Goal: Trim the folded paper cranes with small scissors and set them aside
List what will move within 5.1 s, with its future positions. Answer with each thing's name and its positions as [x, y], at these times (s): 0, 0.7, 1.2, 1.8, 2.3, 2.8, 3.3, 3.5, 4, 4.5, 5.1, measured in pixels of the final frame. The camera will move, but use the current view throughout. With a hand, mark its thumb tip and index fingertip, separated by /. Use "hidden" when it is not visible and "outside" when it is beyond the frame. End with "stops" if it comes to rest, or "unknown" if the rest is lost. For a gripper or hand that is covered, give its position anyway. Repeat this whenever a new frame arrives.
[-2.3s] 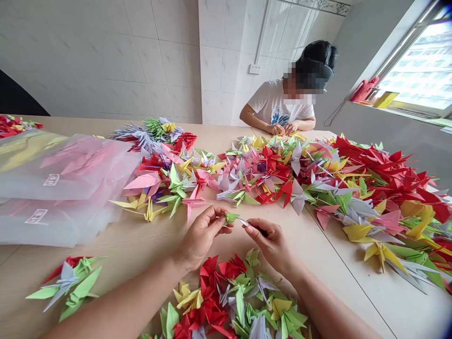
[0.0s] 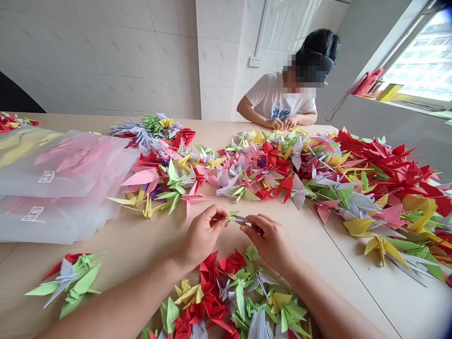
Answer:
small metal scissors: [243, 221] [244, 221] [244, 221] [243, 222] [243, 223] [242, 223] [242, 222] [243, 222] [242, 223] [244, 222] [257, 209]
right hand: [244, 226]/[244, 225] [243, 227]/[243, 225] [245, 225]/[244, 226] [245, 225]/[244, 231] [244, 225]/[244, 230] [245, 226]/[243, 231] [244, 226]/[244, 231] [245, 226]/[244, 230] [245, 227]/[244, 230] [245, 226]/[243, 231] [256, 213]/[253, 216]

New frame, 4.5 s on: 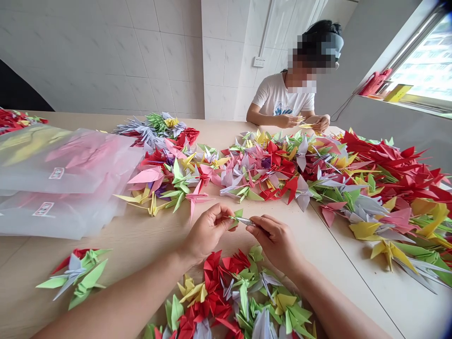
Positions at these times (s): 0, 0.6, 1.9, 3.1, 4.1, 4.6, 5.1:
small metal scissors: [248, 222] [262, 209] [270, 210] [286, 206] [279, 206] [270, 206] [263, 209]
green paper crane: [237, 216] [237, 216] [73, 264] [78, 261] stops
red paper crane: hidden hidden hidden hidden hidden [213, 254] [215, 238]
left hand: [235, 219]/[234, 219] [236, 219]/[233, 218] [58, 312]/[52, 279] outside [227, 294]/[234, 270] [208, 259]/[216, 240] [218, 251]/[218, 244]
right hand: [249, 226]/[248, 231] [261, 213]/[258, 217] [269, 213]/[261, 217] [287, 208]/[280, 217] [279, 209]/[273, 214] [267, 208]/[266, 212] [260, 213]/[260, 215]

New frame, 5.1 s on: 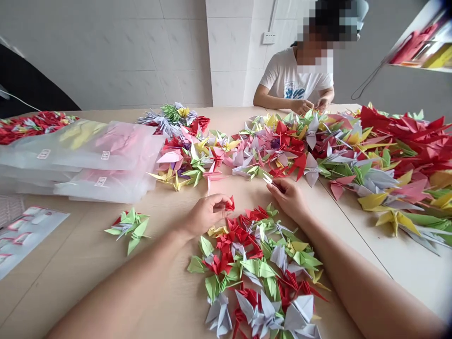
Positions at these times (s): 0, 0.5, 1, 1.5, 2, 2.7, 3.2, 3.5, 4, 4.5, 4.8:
small metal scissors: [270, 182] [258, 184] [260, 181] [254, 187] [252, 189] stops
red paper crane: [230, 203] [223, 194] [245, 183] [241, 186] stops
left hand: [232, 212]/[232, 209] [226, 201]/[227, 197] [247, 187]/[243, 183] [241, 186]/[241, 186] stops
right hand: [268, 184]/[269, 188] [260, 185]/[256, 189] [260, 184]/[256, 189] [255, 190]/[253, 193] [254, 193]/[252, 193] stops

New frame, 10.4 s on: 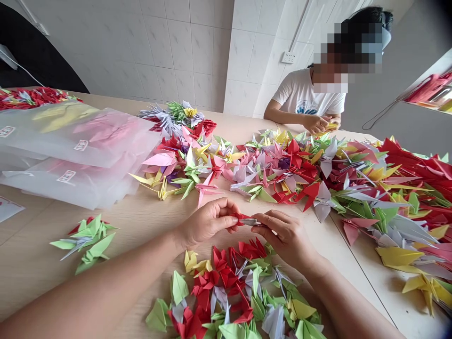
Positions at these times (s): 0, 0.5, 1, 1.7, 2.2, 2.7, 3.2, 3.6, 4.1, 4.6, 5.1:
small metal scissors: [254, 222] [257, 218] [253, 222] [254, 221] [272, 215] [267, 224] [270, 220] [270, 219] [296, 203] [296, 209] [298, 212]
red paper crane: [240, 219] [241, 218] [240, 219] [240, 219] [240, 217] [245, 224] [245, 224] [245, 223] [235, 213] [101, 227] [87, 246]
left hand: [240, 220]/[240, 217] [239, 219]/[238, 216] [240, 221]/[238, 218] [240, 220]/[237, 216] [239, 214]/[237, 210] [244, 221]/[238, 222] [242, 220]/[236, 215] [241, 220]/[235, 212] [239, 217]/[233, 209] [93, 258]/[89, 247] unknown
right hand: [256, 228]/[251, 220] [258, 223]/[255, 220] [255, 226]/[251, 222] [256, 225]/[252, 223] [263, 217]/[263, 218] [254, 223]/[262, 236] [258, 219]/[262, 231] [258, 219]/[263, 231] [284, 201]/[289, 215] [287, 210]/[293, 223] [289, 212]/[285, 220]

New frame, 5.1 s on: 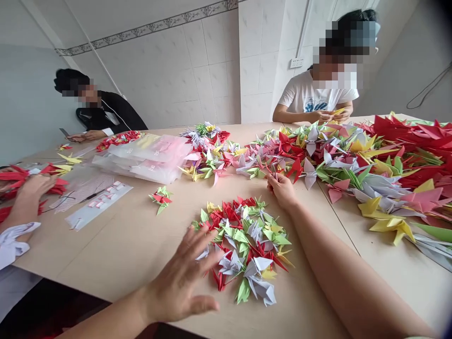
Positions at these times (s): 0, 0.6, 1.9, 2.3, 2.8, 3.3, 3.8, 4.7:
small metal scissors: [274, 174] [306, 263] [227, 230] [232, 206] [228, 217] [233, 216] [234, 214] [229, 216]
green paper crane: hidden hidden [212, 220] [214, 211] [217, 222] [220, 222] [220, 223] [218, 225]
pile of small multicolored paper cranes: [240, 240] [243, 236] [243, 196] stops
left hand: [215, 298]/[222, 250] [248, 296]/[267, 272] [215, 226]/[218, 211] [215, 215]/[218, 209] [218, 226]/[220, 220] [215, 217]/[216, 222] [214, 219]/[213, 219] [215, 224]/[212, 224]
right hand: [266, 174]/[268, 182] [294, 261]/[287, 237] [229, 234]/[218, 224] [224, 206]/[222, 220] [219, 221]/[224, 233] [226, 222]/[227, 230] [230, 220]/[230, 229] [219, 221]/[224, 233]

